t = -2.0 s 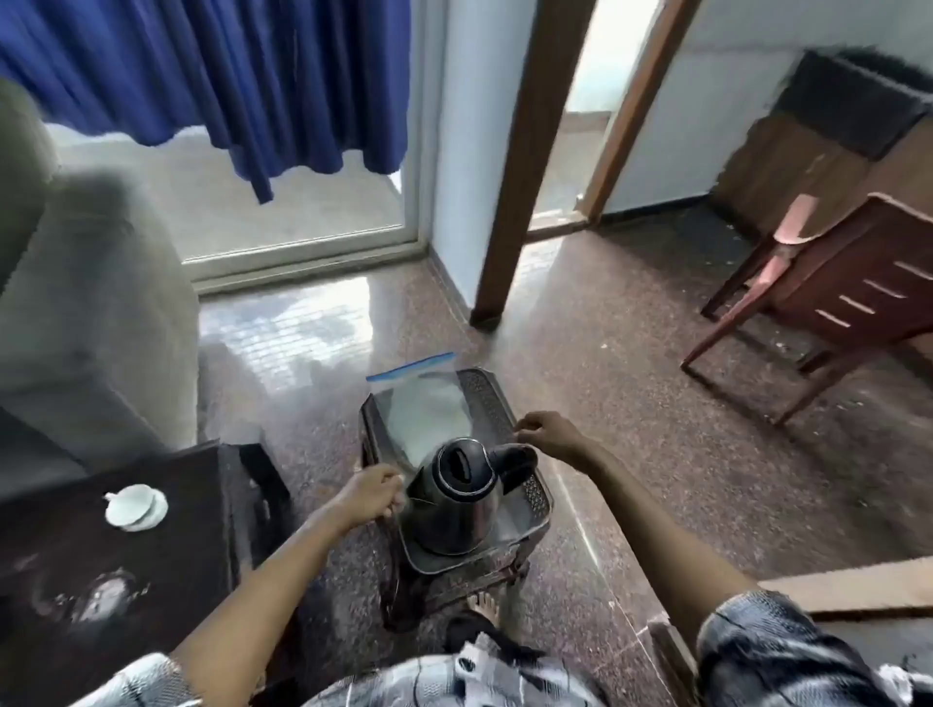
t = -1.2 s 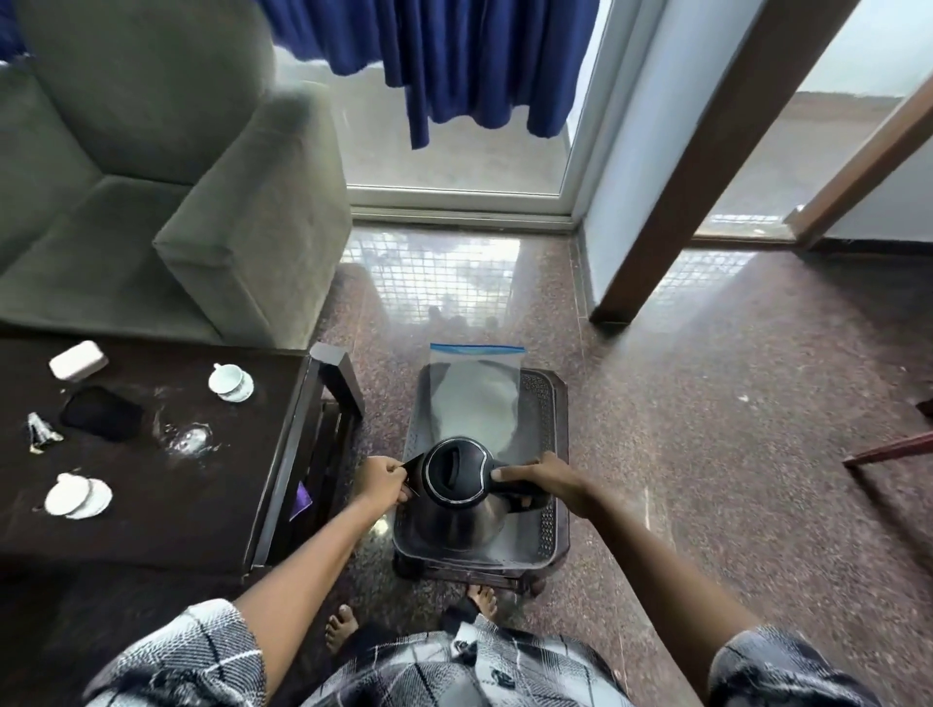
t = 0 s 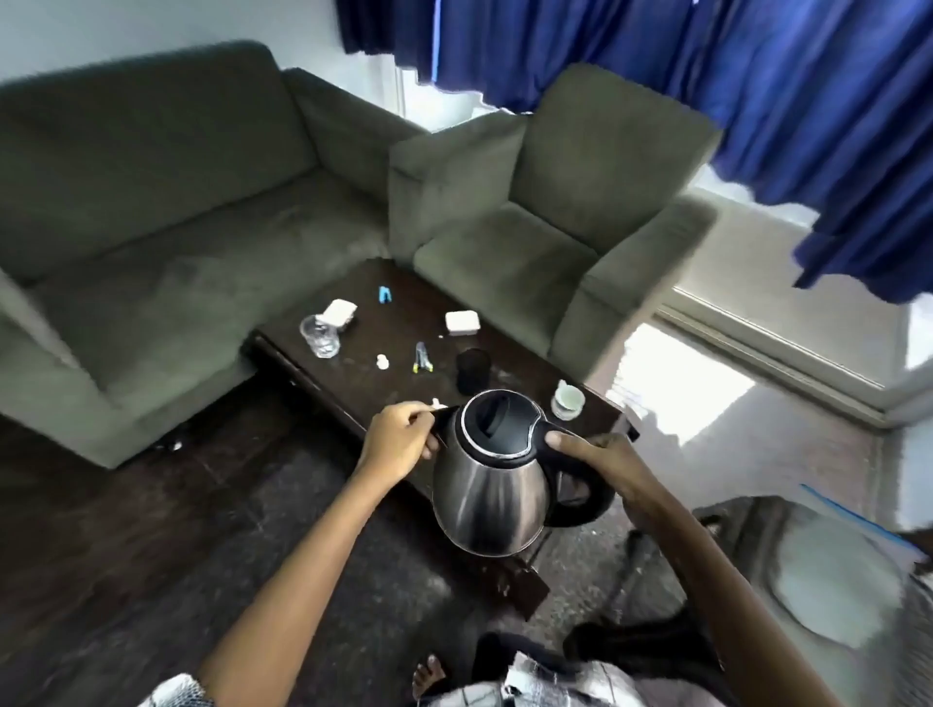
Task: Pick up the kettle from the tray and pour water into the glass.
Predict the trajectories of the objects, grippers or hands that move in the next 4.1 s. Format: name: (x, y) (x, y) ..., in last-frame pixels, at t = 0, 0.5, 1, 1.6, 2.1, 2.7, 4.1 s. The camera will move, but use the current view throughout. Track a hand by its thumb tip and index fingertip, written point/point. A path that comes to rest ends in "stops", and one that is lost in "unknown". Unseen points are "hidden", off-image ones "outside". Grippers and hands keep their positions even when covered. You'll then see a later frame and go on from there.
steel electric kettle with black lid and handle: (496, 474) (365, 384) (317, 329) (291, 302) (302, 317) (308, 323) (314, 329)
left hand: (422, 417)/(443, 417) (299, 342)/(316, 344) (278, 288)/(290, 293) (270, 289)/(275, 294) (277, 318)/(302, 308) (300, 325)/(317, 310) (300, 312)/(317, 310)
right hand: (541, 434)/(560, 468) (371, 353)/(401, 375) (309, 288)/(345, 315) (276, 267)/(302, 293) (291, 286)/(305, 305) (296, 291)/(312, 310) (304, 300)/(314, 313)

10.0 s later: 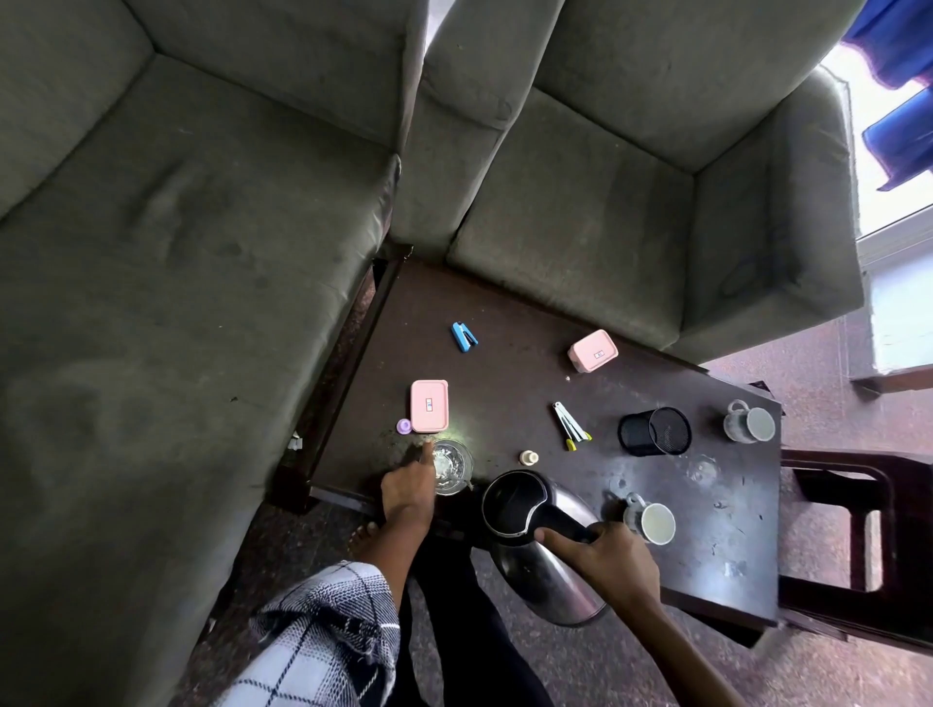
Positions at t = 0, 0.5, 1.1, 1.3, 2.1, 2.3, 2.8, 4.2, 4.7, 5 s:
right hand: (535, 529)/(594, 564) (534, 526)/(589, 562) (531, 525)/(586, 559) (530, 526)/(582, 560) (535, 523)/(590, 561) (534, 523)/(593, 561) (534, 522)/(592, 560) (527, 512)/(584, 547) stops

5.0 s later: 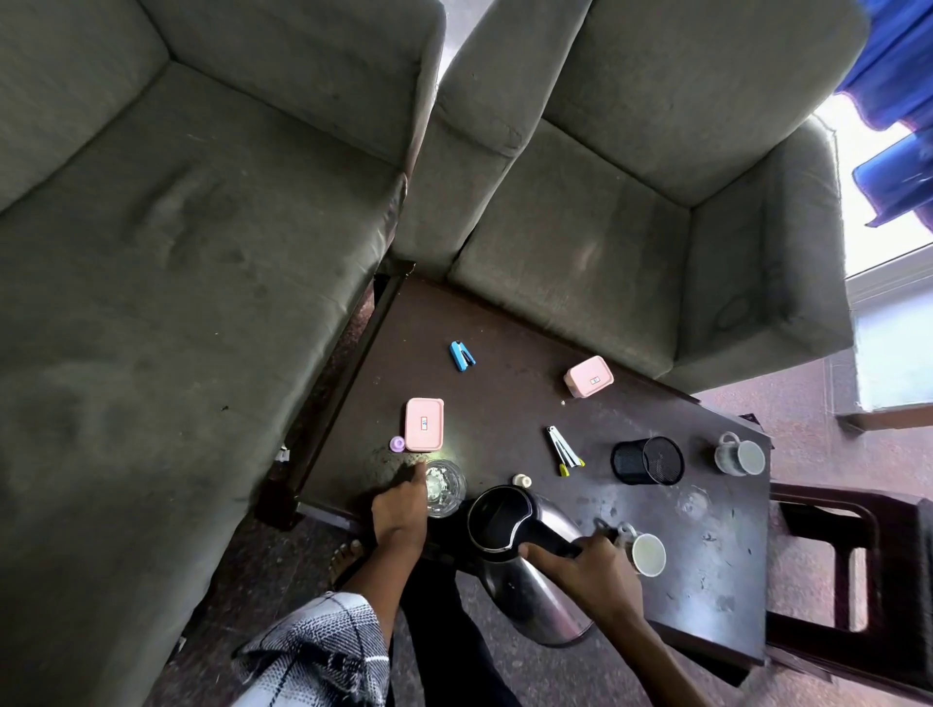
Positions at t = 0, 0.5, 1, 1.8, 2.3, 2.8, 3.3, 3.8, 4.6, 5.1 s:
steel electric kettle with black lid and handle: (531, 564) (529, 562) (527, 563) (525, 566) (522, 568) (527, 566) (558, 606) outside outside outside
left hand: (406, 484)/(419, 454) (406, 484)/(419, 451) (403, 486)/(418, 451) (404, 485)/(419, 452) (403, 484)/(419, 451) (410, 497)/(416, 453) (425, 489)/(435, 494) (648, 537)/(663, 543) outside outside
right hand: (519, 544)/(580, 583) (516, 543)/(574, 581) (514, 543)/(572, 582) (510, 548)/(566, 583) (509, 553)/(575, 589) (531, 563)/(597, 594) (580, 589)/(634, 638) outside outside outside

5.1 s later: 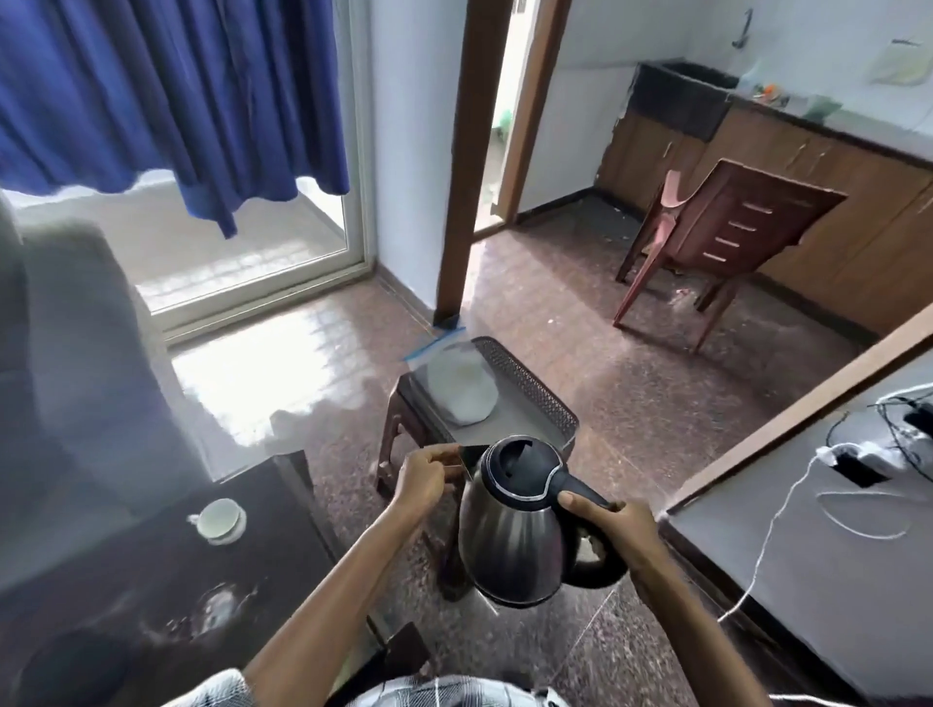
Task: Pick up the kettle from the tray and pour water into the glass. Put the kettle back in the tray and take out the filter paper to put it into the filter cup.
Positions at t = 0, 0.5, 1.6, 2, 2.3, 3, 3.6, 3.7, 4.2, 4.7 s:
steel electric kettle with black lid and handle: (518, 520) (535, 379) (524, 403) (523, 401) (523, 401) (523, 401) hidden hidden hidden hidden
clear zip bag with blue seal: (456, 379) (456, 379) (456, 379) (456, 379) (455, 371) (256, 514) outside outside outside outside
left hand: (438, 481)/(470, 458) (461, 391)/(478, 367) (483, 399)/(487, 398) (454, 367)/(458, 367) (449, 390)/(452, 385) (296, 576)/(270, 584) outside outside outside outside
right hand: (554, 496)/(593, 530) (552, 365)/(590, 371) (534, 381)/(549, 371) (475, 355)/(475, 345) (473, 349)/(471, 345) (337, 484)/(345, 476) outside outside outside outside

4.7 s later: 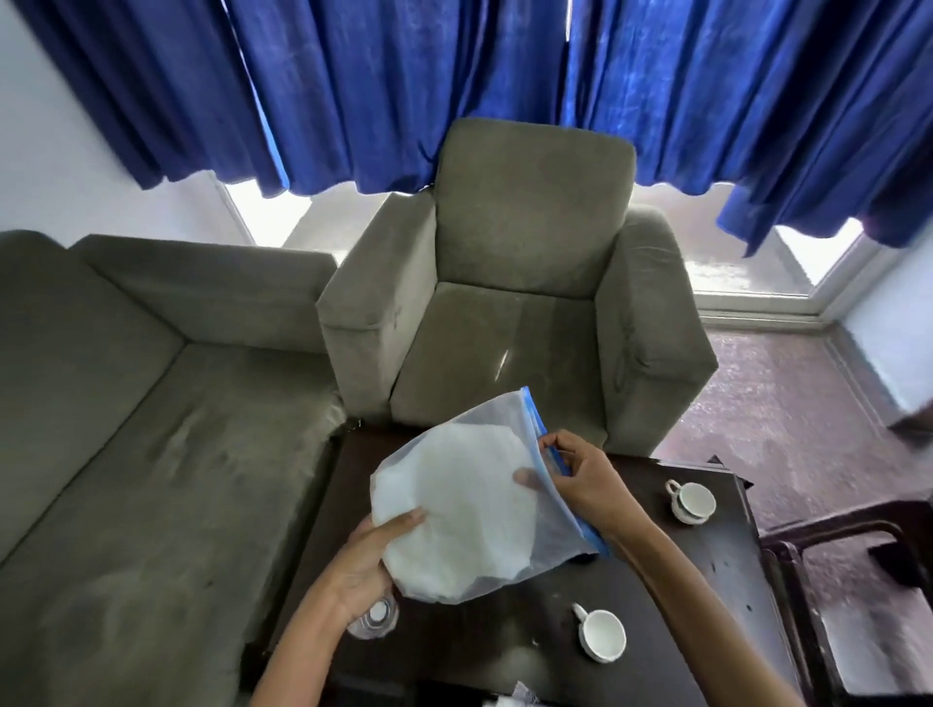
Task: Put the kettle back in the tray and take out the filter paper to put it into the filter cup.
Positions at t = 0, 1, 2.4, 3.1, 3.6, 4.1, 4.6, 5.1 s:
clear zip bag with blue seal: (478, 503) (436, 445) (426, 523) (391, 505) stops
white filter paper: hidden (499, 406) (551, 545) (470, 496) (485, 493) (489, 495) (496, 474) (543, 494)
left hand: (433, 513)/(436, 496) (382, 465)/(415, 445) (409, 514)/(404, 512) (442, 449)/(469, 476) (465, 489)/(471, 469) (434, 474)/(464, 481) (462, 471)/(464, 456) (487, 488)/(504, 473)
right hand: (512, 472)/(526, 459) (521, 384)/(518, 401) (565, 532)/(571, 529) (479, 483)/(489, 469) (512, 498)/(510, 484) (539, 491)/(523, 486) (530, 479)/(550, 467) (578, 516)/(580, 505)

